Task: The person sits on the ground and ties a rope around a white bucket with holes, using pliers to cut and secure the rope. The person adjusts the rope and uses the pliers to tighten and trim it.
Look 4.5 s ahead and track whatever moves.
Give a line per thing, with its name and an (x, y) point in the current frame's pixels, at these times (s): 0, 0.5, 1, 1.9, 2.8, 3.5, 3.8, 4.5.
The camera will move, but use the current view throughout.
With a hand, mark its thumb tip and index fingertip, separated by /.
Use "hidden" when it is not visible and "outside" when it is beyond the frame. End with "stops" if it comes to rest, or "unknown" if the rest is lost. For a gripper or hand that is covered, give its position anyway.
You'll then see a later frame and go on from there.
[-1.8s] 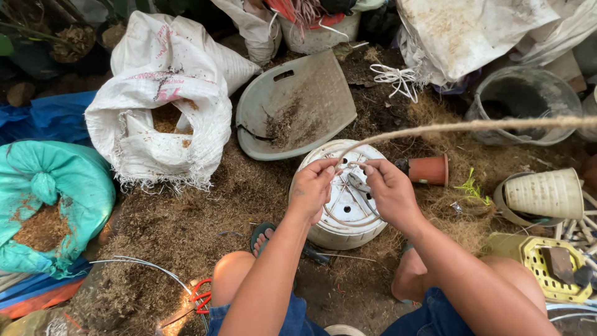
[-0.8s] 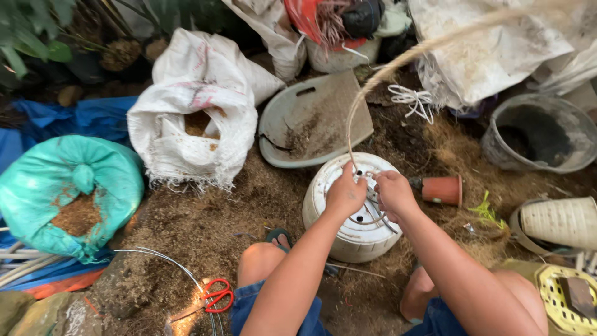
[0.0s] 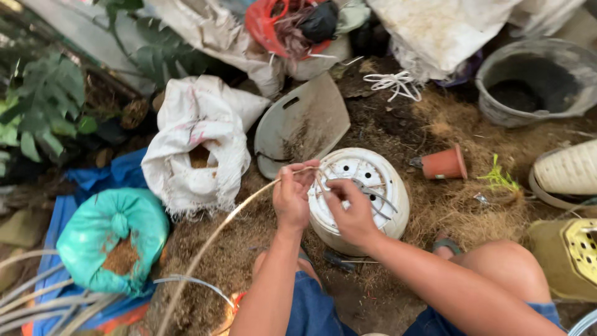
stiff tan jute rope: (244, 203) (271, 200) (324, 221) (344, 222) (343, 226) (316, 196) (350, 193) (297, 210)
left hand: (284, 170)/(302, 167) (274, 206)/(289, 213) (332, 260)/(317, 229) (354, 244)/(329, 238) (349, 236)/(336, 238) (315, 202)/(319, 203) (292, 189)/(285, 171) (305, 207)/(304, 206)
right hand: (328, 193)/(329, 184) (325, 205)/(320, 206) (343, 202)/(341, 206) (355, 203)/(355, 213) (349, 204)/(353, 218) (342, 194)/(336, 187) (351, 170)/(350, 167) (309, 225)/(312, 216)

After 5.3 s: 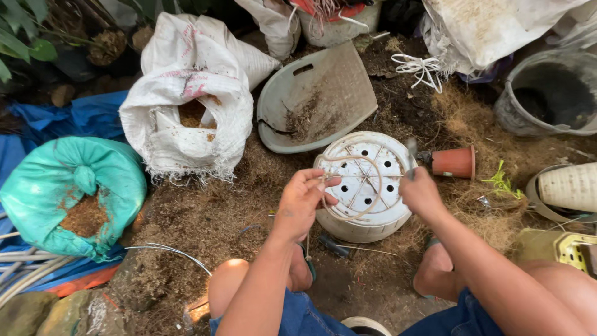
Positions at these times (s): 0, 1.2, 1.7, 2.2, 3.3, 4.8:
stiff tan jute rope: (359, 159) (352, 166) (351, 169) (348, 171) (357, 153) (385, 183)
gray metal pliers: (411, 163) (383, 201) (391, 207) (384, 203) (387, 188) hidden
left hand: (323, 187)/(326, 176) (367, 192)/(368, 184) (377, 197)/(366, 190) (373, 197)/(361, 193) (353, 175)/(347, 170) (383, 192)/(391, 179)
right hand: (400, 187)/(407, 180) (403, 225)/(395, 190) (400, 218)/(392, 201) (405, 219)/(390, 195) (401, 190)/(405, 177) (399, 205)/(393, 197)

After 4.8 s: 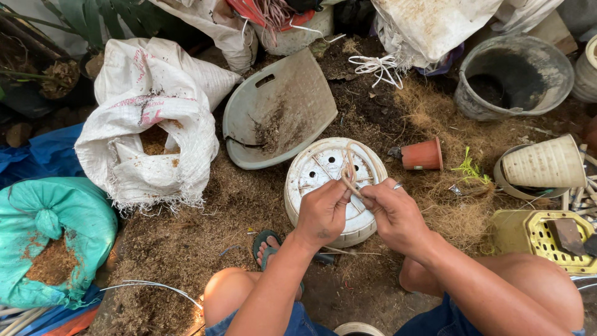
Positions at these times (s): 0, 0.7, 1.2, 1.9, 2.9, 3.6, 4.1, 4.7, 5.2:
stiff tan jute rope: (351, 182) (354, 188) (284, 193) (316, 147) (341, 146) (333, 159) (361, 141) (425, 144) (432, 137)
left hand: (349, 191)/(355, 177) (335, 190)/(350, 167) (350, 211)/(357, 198) (348, 206)/(346, 184) (362, 202)/(357, 189) (323, 187)/(333, 177) (350, 204)/(358, 172) (356, 186)/(356, 174) (360, 197)/(368, 178)
right hand: (369, 202)/(361, 194) (374, 208)/(369, 201) (359, 215)/(357, 174) (348, 208)/(348, 189) (360, 207)/(358, 190) (362, 201)/(358, 193) (390, 184)/(373, 157) (422, 148)/(413, 128) (422, 147)/(414, 123)

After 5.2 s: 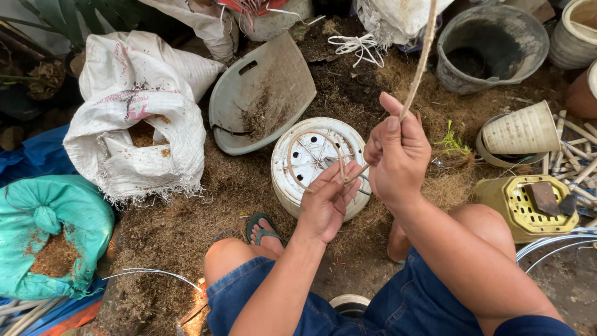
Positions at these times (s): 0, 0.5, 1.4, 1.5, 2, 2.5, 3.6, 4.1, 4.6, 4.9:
stiff tan jute rope: (403, 114) (409, 115) (343, 149) (347, 136) (373, 128) (365, 129) (373, 131) (363, 157) (357, 160) (364, 141)
left hand: (340, 178)/(348, 160) (342, 188)/(346, 163) (317, 170)/(328, 174) (305, 165)/(320, 164) (297, 169)/(316, 170) (301, 171)/(318, 168) (306, 176)/(318, 173) (301, 175)/(316, 170) (310, 176)/(323, 180) (302, 175)/(325, 172)
right hand: (391, 123)/(383, 100) (400, 124)/(395, 96) (332, 163)/(328, 165) (335, 149)/(332, 156) (351, 136)/(343, 140) (341, 140)/(336, 148) (351, 135)/(343, 138) (333, 156)/(330, 159) (331, 161)/(329, 167) (346, 145)/(342, 147)

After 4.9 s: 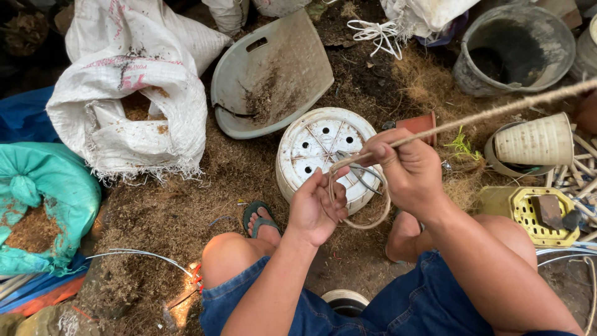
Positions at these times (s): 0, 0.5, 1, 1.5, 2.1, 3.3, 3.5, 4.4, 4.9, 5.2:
stiff tan jute rope: (394, 145) (385, 156) (389, 178) (322, 145) (295, 160) (339, 174) (344, 179) (346, 200) (342, 207) (334, 210)
gray metal pliers: (359, 169) (359, 169) (360, 174) (361, 176) (373, 168) (358, 236) (360, 240) (365, 255) (366, 264) (370, 271)
left hand: (318, 173)/(344, 172) (315, 171)/(343, 164) (364, 210)/(378, 182) (341, 208)/(345, 176) (334, 217)/(339, 185) (321, 223)/(326, 186) (328, 228)/(335, 191) (344, 261)/(351, 239) (347, 268)/(353, 249) (344, 272)/(357, 253)
right hand: (378, 148)/(372, 149) (427, 145)/(408, 150) (409, 136)/(402, 153) (364, 202)/(372, 175) (374, 175)/(377, 165) (366, 256)/(329, 205) (367, 255)/(328, 209) (345, 264)/(340, 255) (346, 272)/(338, 265) (353, 282)/(348, 278)

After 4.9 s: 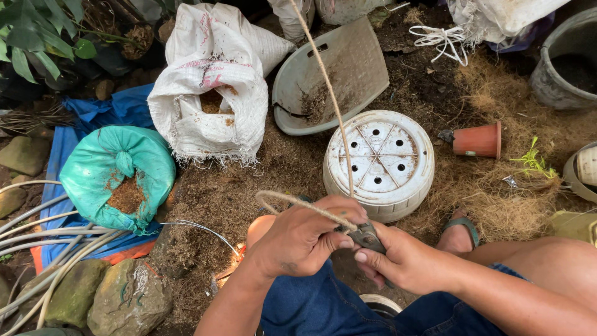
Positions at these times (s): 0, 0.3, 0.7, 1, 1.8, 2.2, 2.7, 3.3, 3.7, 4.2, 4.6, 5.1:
stiff tan jute rope: (351, 187) (344, 190) (337, 184) (311, 166) (356, 154) (377, 163) (380, 161) (377, 161) (379, 162) (379, 160) (378, 163) (366, 164)
gray metal pliers: (368, 240) (369, 246) (369, 239) (383, 211) (368, 189) (360, 204) (362, 208) (362, 208) (364, 212) (367, 213) (368, 213) (365, 208)
left hand: (352, 243)/(357, 224) (349, 247)/(361, 230) (350, 238)/(359, 219) (319, 186)/(330, 149) (337, 212)/(327, 182) (350, 221)/(344, 194) (353, 222)/(351, 196) (355, 223)/(348, 200) (354, 221)/(350, 204) (357, 220)/(353, 206) (356, 221)/(354, 208) (359, 216)/(352, 200)
right hand: (357, 255)/(351, 248) (362, 263)/(359, 260) (362, 258)/(359, 256) (380, 226)/(359, 208) (380, 210)/(358, 166) (372, 212)/(350, 173) (354, 208)/(350, 181) (352, 206)/(348, 180) (345, 212)/(345, 184) (338, 222)/(350, 195) (338, 219)/(353, 198) (340, 212)/(356, 196)

